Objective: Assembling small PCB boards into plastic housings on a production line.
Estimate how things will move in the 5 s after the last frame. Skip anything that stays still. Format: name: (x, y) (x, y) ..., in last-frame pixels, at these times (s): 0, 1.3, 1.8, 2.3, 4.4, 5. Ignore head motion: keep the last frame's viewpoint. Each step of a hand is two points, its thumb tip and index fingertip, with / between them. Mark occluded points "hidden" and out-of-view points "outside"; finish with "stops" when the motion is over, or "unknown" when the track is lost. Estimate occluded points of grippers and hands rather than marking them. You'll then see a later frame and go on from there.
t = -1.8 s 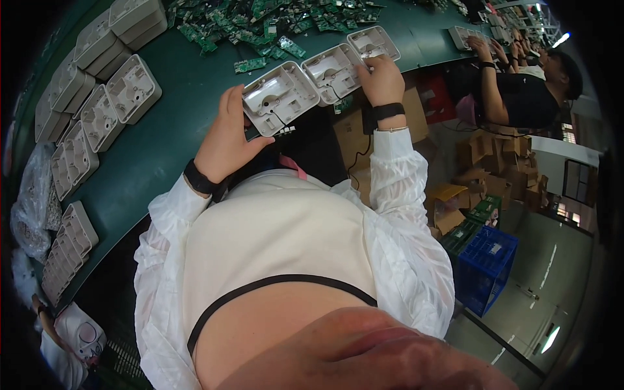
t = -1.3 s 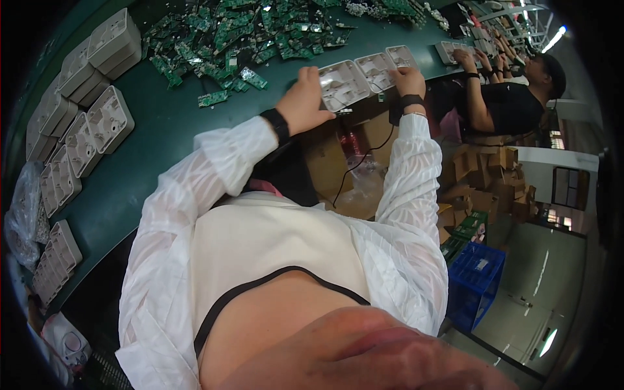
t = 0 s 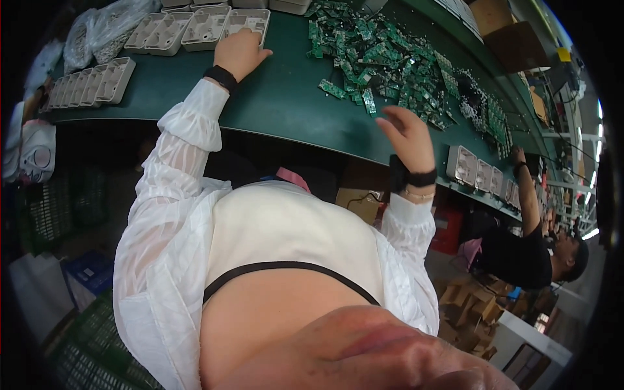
white plastic housing: (246, 27) (265, 94) (265, 94) (263, 98) (269, 105) (280, 101)
green circuit board with wire: hidden (402, 74) (396, 55) (321, 93) (272, 137) (276, 138)
left hand: (263, 49)/(253, 42) (250, 122)/(243, 83) (253, 124)/(230, 73) (266, 131)/(248, 74) (263, 136)/(255, 81) (265, 142)/(257, 88)
right hand: (381, 124)/(384, 112) (406, 97)/(399, 92) (419, 63)/(414, 57) (280, 110)/(280, 102) (281, 144)/(279, 136) (285, 136)/(281, 129)

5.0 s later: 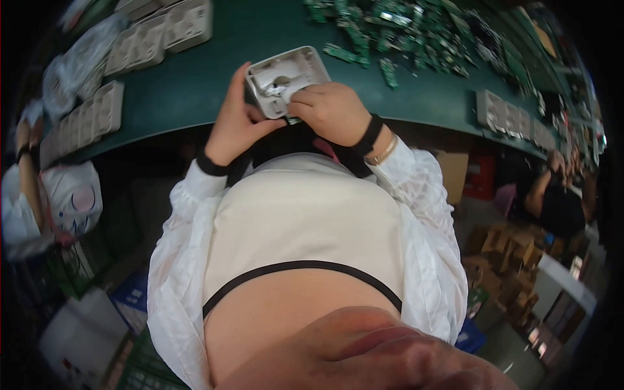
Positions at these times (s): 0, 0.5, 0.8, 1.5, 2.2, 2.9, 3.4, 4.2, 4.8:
white plastic housing: (288, 81) (442, 102) (468, 103) (471, 97) stops
white plastic housing: (187, 23) (191, 19) (191, 15) (248, 52) (289, 80) (289, 82) (292, 81) (284, 78) (283, 83)
green circuit board with wire: (293, 120) (441, 136) (465, 127) (473, 124) stops
green circuit board with wire: hidden hidden hidden hidden (390, 47) (394, 26) (396, 7) (339, 55) (322, 65)
left hand: (282, 127)/(255, 71) (199, 34)/(178, 17) (204, 30)/(186, 23) (235, 84)/(235, 82) (277, 122)/(276, 106) (281, 124)/(249, 69) (285, 124)/(254, 69) (286, 124)/(249, 66) (292, 128)/(257, 70)
right hand: (302, 115)/(296, 109) (448, 134)/(445, 128) (469, 124)/(467, 119) (444, 97)/(447, 90) (394, 46)/(399, 45) outside outside (300, 89)/(298, 83) (294, 99)/(295, 91)

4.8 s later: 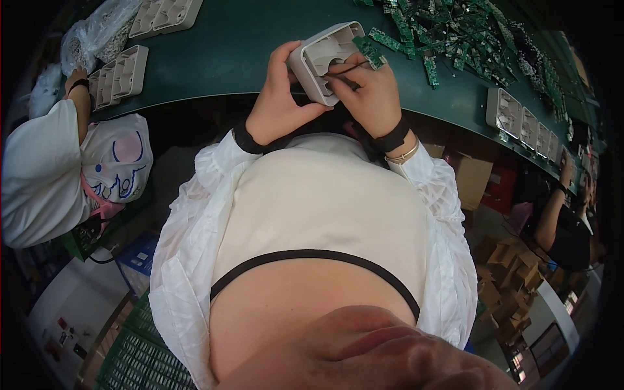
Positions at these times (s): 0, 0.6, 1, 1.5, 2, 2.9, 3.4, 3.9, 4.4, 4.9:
white plastic housing: (328, 62) (328, 62) (324, 60) (324, 65) (320, 60) (444, 97) (472, 99) stops
white plastic housing: (177, 12) (177, 12) (177, 12) (177, 12) (177, 12) (177, 12) (199, 3) (312, 56) (311, 63) (312, 68)
green circuit board with wire: (370, 52) (359, 45) (342, 90) (330, 106) (328, 101) (442, 134) (470, 124) stops
left hand: (330, 108)/(302, 45) (317, 105)/(294, 42) (316, 102)/(291, 43) (315, 105)/(291, 47) (314, 103)/(284, 44) (197, 24)/(178, 9) (198, 30)/(191, 22) (285, 92)/(292, 79) (291, 97)/(300, 84) (302, 98)/(274, 45)
right hand: (336, 79)/(338, 72) (364, 72)/(371, 55) (350, 92)/(340, 82) (339, 113)/(332, 102) (336, 104)/(334, 94) (446, 133)/(442, 125) (470, 125)/(470, 118) (486, 56)/(482, 55) (494, 29)/(490, 32) (463, 25)/(458, 18)

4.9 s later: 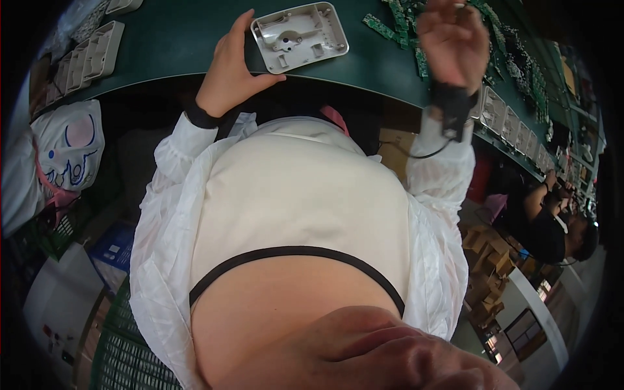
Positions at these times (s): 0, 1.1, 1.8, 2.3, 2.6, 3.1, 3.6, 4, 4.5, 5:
white plastic housing: (299, 37) (300, 39) (300, 42) (301, 48) (304, 50) (308, 50) (311, 47) (348, 57) (405, 102) (412, 77)
green circuit board with wire: hidden (343, 28) (347, 56) (344, 62) (335, 74) (316, 88) (311, 89) (337, 102) (388, 139) (395, 108)
left hand: (280, 73)/(258, 12) (301, 85)/(268, 13) (290, 85)/(270, 17) (292, 90)/(277, 21) (293, 89)/(278, 19) (293, 96)/(277, 22) (291, 92)/(277, 25) (299, 73)/(303, 20) (400, 64)/(421, 69) (375, 24)/(389, 25)
right hand: (470, 16)/(467, 8) (312, 56)/(311, 48) (340, 61)/(346, 44) (328, 66)/(341, 55) (321, 83)/(328, 72) (327, 98)/(327, 89) (315, 85)/(317, 77) (344, 100)/(343, 93) (396, 139)/(395, 132) (401, 109)/(398, 102)

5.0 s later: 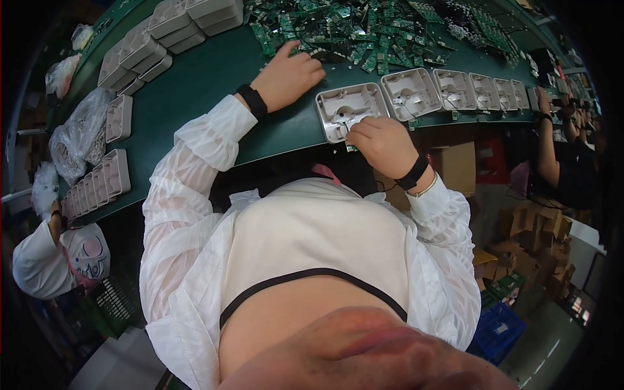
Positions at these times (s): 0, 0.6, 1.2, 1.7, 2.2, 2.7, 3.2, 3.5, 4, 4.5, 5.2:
white plastic housing: (352, 111) (343, 97) stops
white plastic housing: (118, 119) (118, 119) (118, 119) (124, 117) (246, 134) (260, 131) (265, 131) (261, 138) (269, 136) (260, 136) (254, 139)
green circuit board with wire: (352, 147) (343, 130) hidden hidden hidden hidden hidden hidden hidden hidden hidden
green circuit board with wire: (304, 49) (243, 38) (290, 114) (311, 96) (335, 78) (301, 96) (295, 98) (286, 104) (278, 114) (281, 106) (272, 167)
left hand: (305, 78)/(317, 70) (231, 47)/(237, 41) (167, 115)/(149, 103) (133, 129)/(126, 128) (238, 166)/(238, 164) (260, 155)/(231, 120) (266, 158)/(231, 114) (269, 160)/(231, 117) (270, 169)/(239, 117) (265, 170)/(227, 119) (258, 175)/(214, 125)
right hand: (359, 145)/(353, 140) (337, 95)/(328, 77) (295, 116)/(287, 115) (345, 88)/(339, 78) (311, 114)/(309, 105) (280, 134)/(280, 126) (277, 136)/(279, 129) (279, 138)/(276, 132) (281, 145)/(274, 139) (294, 124)/(286, 115) (278, 173)/(271, 165)

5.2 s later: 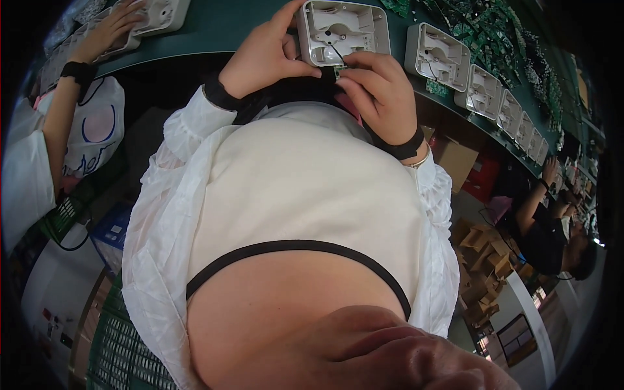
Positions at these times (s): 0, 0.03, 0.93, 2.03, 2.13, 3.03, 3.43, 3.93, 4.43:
white plastic housing: (343, 34) (344, 35) (363, 35) (383, 33) stops
white plastic housing: hidden hidden outside outside outside outside (287, 21) (284, 17) (287, 12)
green circuit board with wire: (340, 72) (341, 73) (349, 74) (379, 69) (379, 69) (379, 69) (379, 69) (379, 69) hidden
green circuit board with wire: hidden hidden hidden hidden hidden (497, 13) (456, 10) (432, 45) (372, 13)
left hand: (320, 73)/outside (320, 74)/outside (319, 70)/(313, 4) outside outside (277, 28)/(275, 18) (262, 60)/(260, 51) (269, 50)/(244, 1) (281, 52)/outside
right hand: (346, 82)/(347, 71) (345, 83)/(346, 72) (352, 68)/(355, 64) (455, 23)/(461, 25) (459, 21)/(463, 25) (505, 32)/(500, 19) (456, 24)/(458, 17) (360, 23)/(362, 14) (313, 23)/(313, 17)

